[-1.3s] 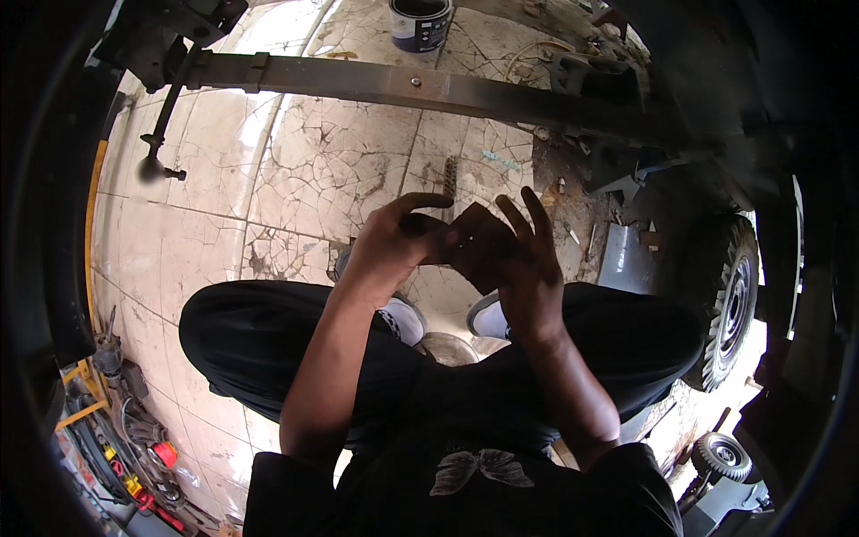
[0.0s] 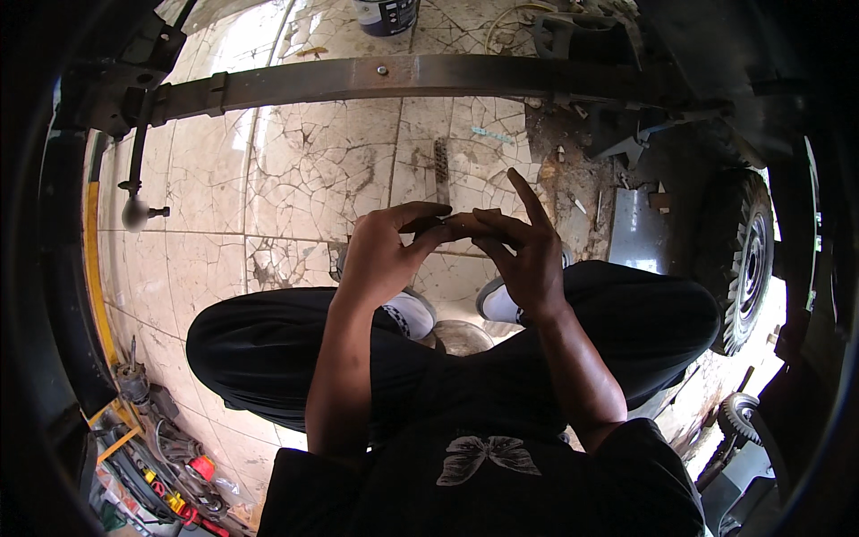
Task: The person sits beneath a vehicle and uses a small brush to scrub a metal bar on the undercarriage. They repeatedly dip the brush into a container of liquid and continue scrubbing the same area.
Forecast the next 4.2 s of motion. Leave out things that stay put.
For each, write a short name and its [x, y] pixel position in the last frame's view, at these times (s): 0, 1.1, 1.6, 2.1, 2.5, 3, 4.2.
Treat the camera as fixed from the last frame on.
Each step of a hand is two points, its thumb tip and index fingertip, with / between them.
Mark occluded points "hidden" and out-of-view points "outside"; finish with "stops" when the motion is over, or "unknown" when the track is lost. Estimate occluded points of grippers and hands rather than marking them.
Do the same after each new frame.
dark brown sandpaper piece: [462, 226] [476, 227] [478, 219] [478, 209] [489, 185] [514, 160] [593, 179]
left hand: [442, 234]/[442, 214] [450, 227]/[452, 210] [467, 224]/[462, 206] [480, 227]/[473, 196] [480, 192]/[476, 169] [498, 152]/[496, 147] [552, 181]/[544, 172]
right hand: [477, 241]/[478, 212] [509, 226]/[501, 212] [496, 226]/[497, 210] [480, 232]/[484, 196] [497, 185]/[495, 166] [519, 161]/[521, 151] [589, 175]/[593, 163]

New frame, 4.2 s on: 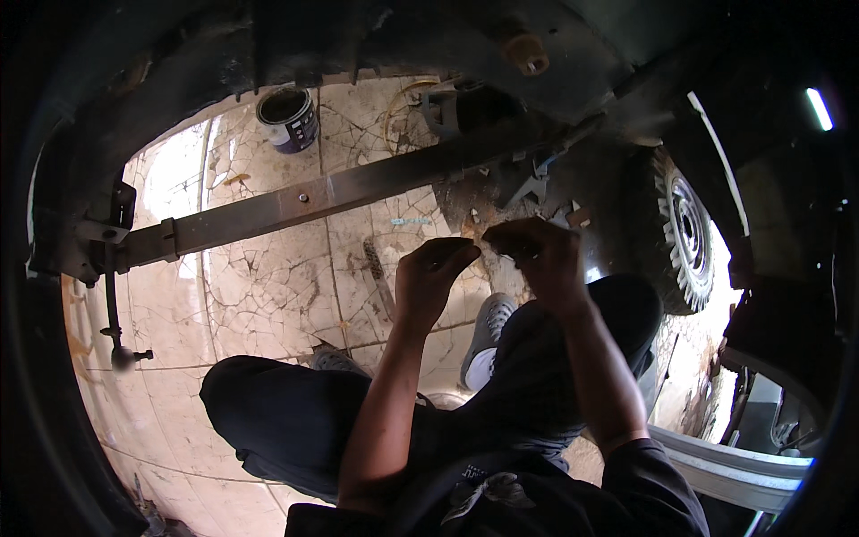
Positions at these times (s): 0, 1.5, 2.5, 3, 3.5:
dark brown sandpaper piece: [499, 240] [498, 152] [481, 135] [490, 139] [461, 146]
left hand: [468, 254]/[460, 247] [431, 250]/[426, 246] [440, 256]/[442, 261] [432, 241]/[445, 253] [419, 256]/[423, 263]
right hand: [495, 239]/[495, 227] [487, 159]/[491, 160] [477, 140]/[481, 144] [481, 135]/[486, 137] [448, 145]/[475, 138]

